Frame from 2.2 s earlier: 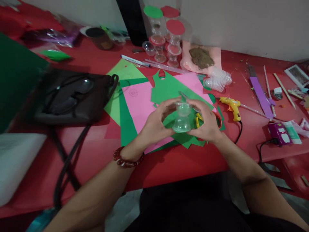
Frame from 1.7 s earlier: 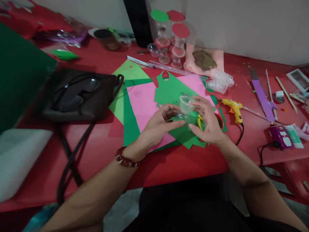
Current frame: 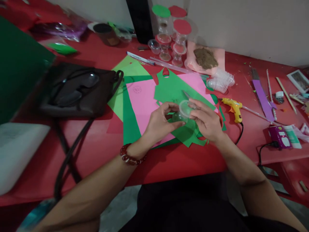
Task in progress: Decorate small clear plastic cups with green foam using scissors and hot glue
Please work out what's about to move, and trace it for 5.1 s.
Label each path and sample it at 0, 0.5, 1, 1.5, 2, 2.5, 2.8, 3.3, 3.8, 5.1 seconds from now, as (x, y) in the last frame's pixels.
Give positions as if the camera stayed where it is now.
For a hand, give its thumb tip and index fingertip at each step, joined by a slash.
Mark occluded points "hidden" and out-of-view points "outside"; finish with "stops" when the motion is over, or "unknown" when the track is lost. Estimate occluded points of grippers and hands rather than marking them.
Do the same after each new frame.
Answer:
small clear plastic cup: (179, 119) (182, 117) (181, 118) (185, 124) (182, 122) (184, 122) (182, 119) (183, 119) stops
small clear plastic cup: (186, 109) (198, 101) (196, 103) (184, 106) stops
yellow hot glue gun: (234, 106) (234, 106) (234, 106) (234, 106) (235, 107) (240, 104) (236, 102) (225, 117) (203, 126) (195, 126)
left hand: (186, 123)/(177, 109) (187, 123)/(181, 108) (187, 124)/(182, 111) (186, 129)/(187, 117) (183, 127)/(184, 116) (184, 127)/(185, 118) (182, 126)/(182, 115) stops
right hand: (192, 115)/(188, 120) (206, 100)/(202, 104) (202, 99)/(199, 107) (191, 106)/(191, 99) (234, 112)/(237, 111) (234, 112)/(236, 111) (227, 117)/(233, 107) (217, 124)/(219, 122) (206, 132)/(211, 138) (196, 132)/(212, 144)

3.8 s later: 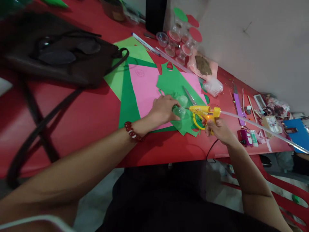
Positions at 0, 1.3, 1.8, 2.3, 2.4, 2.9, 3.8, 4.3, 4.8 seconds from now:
yellow hot glue gun: (207, 113) (202, 112) (203, 114) (205, 113) (206, 112) (204, 110) (202, 110) (218, 104) (219, 106)
right hand: (207, 119)/(204, 129) (199, 119)/(205, 133) (199, 122)/(206, 136) (201, 120)/(208, 135) (202, 119)/(209, 134) (200, 117)/(208, 132) (197, 117)/(206, 131) (210, 117)/(213, 112) (219, 111)/(220, 107)

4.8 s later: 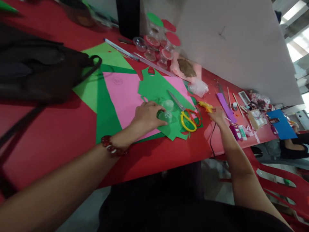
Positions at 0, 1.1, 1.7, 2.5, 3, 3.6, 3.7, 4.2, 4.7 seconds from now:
small clear plastic cup: (165, 117) (165, 118) (160, 119) (158, 119) (158, 119) (158, 119) (158, 119) (161, 120) (161, 120)
small clear plastic cup: (168, 105) (186, 105) (170, 111) (168, 111) stops
left hand: (165, 121)/(163, 113) (163, 123)/(162, 114) (163, 124)/(161, 115) (162, 125)/(159, 117) (163, 124)/(160, 117) (164, 124)/(160, 116) (164, 124)/(160, 116) (162, 124)/(161, 115) (163, 123)/(161, 114)
right hand: (207, 111)/(208, 107) (188, 103)/(189, 99) (170, 120)/(171, 119) (170, 119)/(168, 122) (170, 120)/(165, 121) (168, 120)/(165, 121) (167, 121)/(164, 117) (161, 128)/(157, 108) (160, 124)/(155, 110)

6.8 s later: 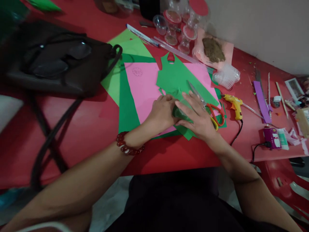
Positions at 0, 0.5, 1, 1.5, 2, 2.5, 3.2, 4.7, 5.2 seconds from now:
small clear plastic cup: (178, 113) (178, 113) (179, 110) (190, 110) (194, 117) (193, 117) (191, 119) stops
small clear plastic cup: (185, 108) (185, 108) (186, 103) (193, 92) (200, 100) (197, 99) (194, 102) stops
left hand: (181, 119)/(179, 109) (180, 119)/(179, 108) (185, 117)/(181, 108) (186, 113)/(192, 112) (192, 115)/(198, 106) (186, 129)/(197, 87) (185, 127)/(195, 94) stops
right hand: (175, 122)/(172, 104) (174, 124)/(171, 105) (184, 131)/(182, 94) (179, 131)/(201, 84) (187, 126)/(205, 86) (185, 128)/(200, 84) (187, 127)/(195, 93) (188, 127)/(194, 95) (187, 127)/(194, 96)

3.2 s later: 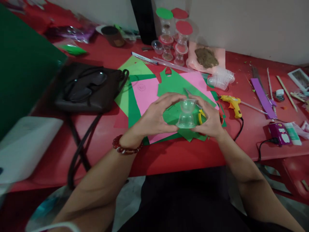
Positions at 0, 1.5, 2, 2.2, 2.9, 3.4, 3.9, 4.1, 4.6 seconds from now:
small clear plastic cup: (186, 121) (187, 122) (187, 121) (188, 118) (182, 110) (182, 110) (175, 107) (176, 109) (177, 109)
left hand: (182, 129)/(187, 99) (181, 128)/(187, 101) (182, 129)/(187, 100) (184, 132)/(186, 90) (188, 117)/(183, 102) (189, 118)/(183, 104) (181, 112)/(180, 101) (180, 113)/(181, 102) (182, 116)/(181, 103)
right hand: (185, 128)/(187, 97) (186, 129)/(187, 100) (186, 129)/(187, 100) (185, 125)/(190, 97) (191, 113)/(199, 94) (200, 114)/(200, 94) (189, 120)/(184, 110) (185, 121)/(183, 112) (184, 122)/(182, 111)

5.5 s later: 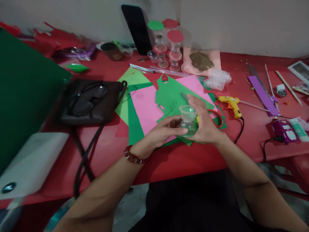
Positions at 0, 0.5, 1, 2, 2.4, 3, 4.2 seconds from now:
small clear plastic cup: (187, 128) (188, 130) (187, 130) (152, 101) (151, 95) (174, 108) (184, 115)
small clear plastic cup: (188, 114) (187, 116) (187, 117) (153, 94) (141, 82) (169, 95) (187, 112)
left hand: (191, 131)/(191, 124) (192, 136)/(192, 128) (190, 134)/(191, 127) (169, 104)/(156, 94) (158, 98)/(153, 92) (181, 112)/(173, 102) (193, 120)/(185, 108)
right hand: (177, 134)/(186, 103) (180, 134)/(180, 115) (180, 133)/(180, 115) (185, 119)/(182, 119) (186, 117)/(187, 120) (187, 114)/(185, 115) (193, 108)/(189, 109)

